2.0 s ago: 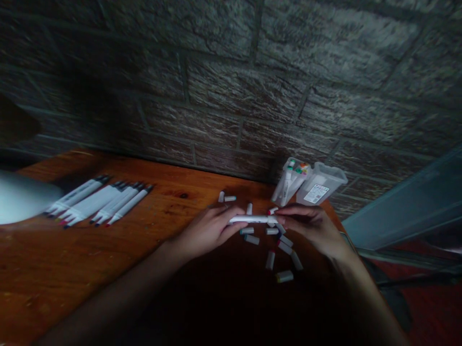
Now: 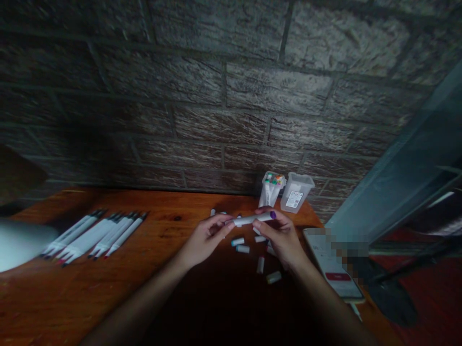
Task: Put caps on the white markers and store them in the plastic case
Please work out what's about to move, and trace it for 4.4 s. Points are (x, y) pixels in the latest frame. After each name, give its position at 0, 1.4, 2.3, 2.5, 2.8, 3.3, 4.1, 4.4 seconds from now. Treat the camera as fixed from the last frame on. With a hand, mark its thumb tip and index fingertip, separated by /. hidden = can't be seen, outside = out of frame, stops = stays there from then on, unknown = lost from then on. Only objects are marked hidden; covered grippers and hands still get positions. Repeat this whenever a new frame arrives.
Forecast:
white marker with purple ends: (253, 219) (237, 224) (298, 158) (275, 171) hidden hidden hidden hidden
white marker with red tip: (126, 235) (126, 235) (126, 235) (126, 235) (126, 235) (158, 232) (218, 225) (220, 224)
left hand: (234, 226)/(237, 220) (215, 211)/(222, 207) (221, 211)/(220, 204) (221, 211)/(221, 205) (219, 209)/(220, 205) (157, 219)/(152, 212) (222, 224)/(224, 215) (221, 221)/(221, 213)
right hand: (254, 223)/(255, 214) (239, 237)/(238, 230) (283, 165)/(284, 164) (273, 170)/(276, 173) (278, 178)/(281, 172) (264, 212)/(262, 220) (255, 217)/(253, 218) (258, 218)/(255, 218)

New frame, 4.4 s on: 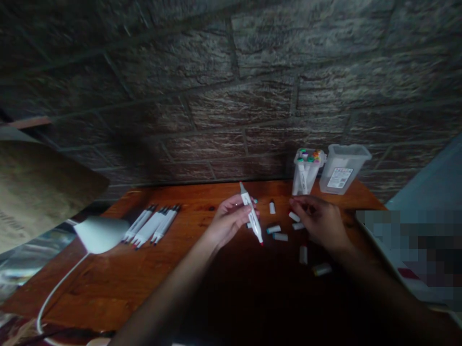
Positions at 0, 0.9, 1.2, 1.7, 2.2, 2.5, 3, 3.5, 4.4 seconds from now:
white marker with red tip: (252, 213) (247, 209) (249, 210) (251, 212) (256, 218) (263, 223) (270, 225) (260, 218) (227, 213)
white cap with red end: (297, 207) (297, 207) (297, 210) (297, 207) (289, 201) (286, 205) (284, 207) (255, 199) (210, 199)
left hand: (252, 211)/(252, 202) (244, 200)/(240, 198) (246, 202)/(242, 199) (246, 201)/(243, 200) (268, 222)/(264, 217) (273, 228)/(269, 227) (277, 236)/(277, 232) (257, 208)/(265, 217) (196, 187)/(215, 211)
right hand: (294, 204)/(291, 204) (303, 211)/(294, 200) (301, 210)/(296, 206) (297, 209)/(295, 206) (290, 208)/(289, 200) (288, 213)/(287, 197) (285, 217)/(287, 202) (291, 211)/(283, 190) (289, 209)/(287, 202)

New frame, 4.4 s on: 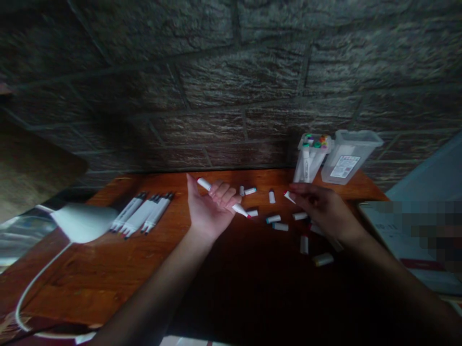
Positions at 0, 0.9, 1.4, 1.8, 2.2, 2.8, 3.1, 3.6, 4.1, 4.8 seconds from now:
white marker with red tip: (223, 198) (227, 195) (236, 199) (270, 190) (265, 207) (229, 214) (224, 217) (241, 208) (248, 211) (277, 191)
white cap with red end: (204, 184) (202, 188) (208, 191) (246, 193) hidden hidden hidden (255, 234) (258, 228) (278, 210)
white cap with red end: (290, 197) (267, 202) (262, 208) (296, 187) (273, 202) (226, 202) (219, 208) (208, 184) (201, 169) (237, 203)
left hand: (187, 169)/(210, 197) (200, 177)/(209, 198) (204, 177)/(214, 199) (243, 184)/(253, 186) (271, 212)/(274, 206) (222, 181)/(226, 218) (216, 188)/(224, 222) (215, 177)/(228, 190) (207, 166)/(214, 170) (240, 211)/(241, 206)
right hand: (291, 195)/(288, 188) (271, 209)/(270, 200) (264, 216)/(266, 209) (293, 192)/(296, 183) (274, 214)/(280, 200) (293, 196)/(291, 199) (290, 199)/(289, 207) (260, 234)/(259, 222) (255, 237)/(255, 240) (273, 219)/(268, 212)

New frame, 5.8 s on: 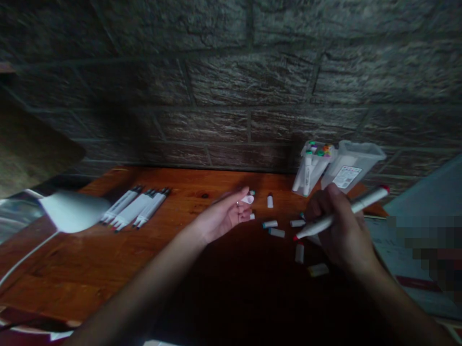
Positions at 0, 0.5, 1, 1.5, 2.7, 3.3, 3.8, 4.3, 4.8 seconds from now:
white marker with red tip: (338, 214) (318, 227) (311, 232) (336, 213) (320, 217) (324, 216) (321, 212) (310, 230) (299, 238)
white cap with red end: (375, 195) (368, 249) (357, 249) (381, 225) (359, 232) (368, 231) (362, 231) (356, 245) (338, 257)
white cap with red end: (247, 200) (251, 204) (253, 208) (236, 197) (235, 198) (241, 201) (244, 201) (246, 213) (247, 213)
left hand: (252, 190)/(249, 196) (255, 189)/(249, 211) (257, 192)/(251, 214) (243, 177)/(234, 204) (242, 178)/(236, 201) (243, 181)/(241, 204) (247, 183)/(245, 203) (246, 183)/(247, 221) (246, 185)/(248, 221)
right hand: (328, 185)/(324, 210) (280, 216)/(277, 208) (272, 222)/(271, 212) (295, 201)/(297, 200) (290, 211)/(289, 207) (289, 204)/(292, 200) (290, 205)/(292, 197) (275, 225)/(274, 216) (268, 230)/(267, 221)

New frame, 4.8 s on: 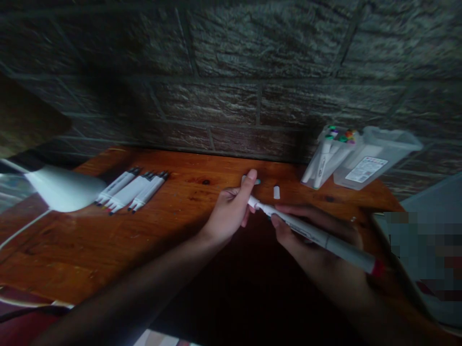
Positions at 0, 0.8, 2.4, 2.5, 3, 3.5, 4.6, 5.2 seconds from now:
white marker with red tip: (315, 235) (316, 229) (276, 224) (269, 224) (280, 199) (273, 203) (362, 121) hidden
white cap with red end: (368, 263) (373, 255) hidden hidden (315, 214) hidden hidden hidden
white cap with red end: (253, 203) (252, 199) hidden hidden (252, 185) (252, 184) hidden hidden
left hand: (254, 170)/(254, 211) (252, 168)/(254, 210) (270, 203)/(273, 207) (265, 197)/(270, 204) (247, 168)/(256, 177) (254, 167)/(244, 191) (241, 171)/(240, 166) (227, 177)/(226, 175)
right hand: (277, 224)/(277, 213) (277, 222)/(276, 209) (282, 227)/(274, 235) (277, 227)/(272, 236) (288, 209)/(279, 210) (290, 213)/(285, 231) (372, 108)/(377, 100) (340, 117)/(335, 116)

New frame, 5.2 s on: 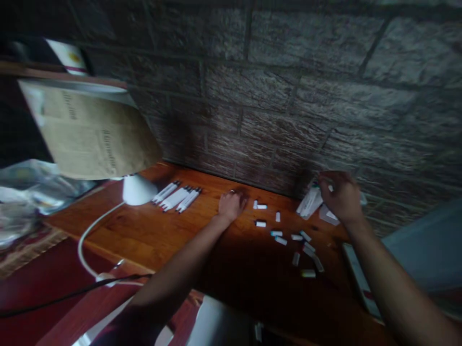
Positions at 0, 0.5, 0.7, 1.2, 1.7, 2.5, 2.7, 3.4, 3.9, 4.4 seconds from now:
white marker with dark blue tip: (190, 200) (215, 206) (226, 208) (251, 200) (250, 206) (258, 221) (258, 216) (236, 204) (245, 199) (255, 201)
white cap with dark blue end: (255, 204) (255, 204) (255, 204) (255, 204) (259, 201) (270, 194) (262, 200) (229, 190) (236, 187) (241, 191)
left hand: (244, 200)/(242, 198) (205, 200)/(201, 195) (230, 201)/(229, 201) (249, 198)/(251, 193) (250, 204)/(253, 196) (259, 224)/(264, 217) (261, 220)/(266, 216) (224, 180)/(229, 200) (242, 192)/(246, 191) (255, 199)/(253, 194)
right hand: (315, 179)/(314, 176) (301, 208)/(296, 211) (300, 208)/(294, 213) (293, 210)/(288, 218) (255, 206)/(254, 200) (271, 197)/(271, 189) (268, 203)/(261, 197) (303, 235)/(298, 230) (294, 235)/(291, 229) (294, 237)/(292, 230)

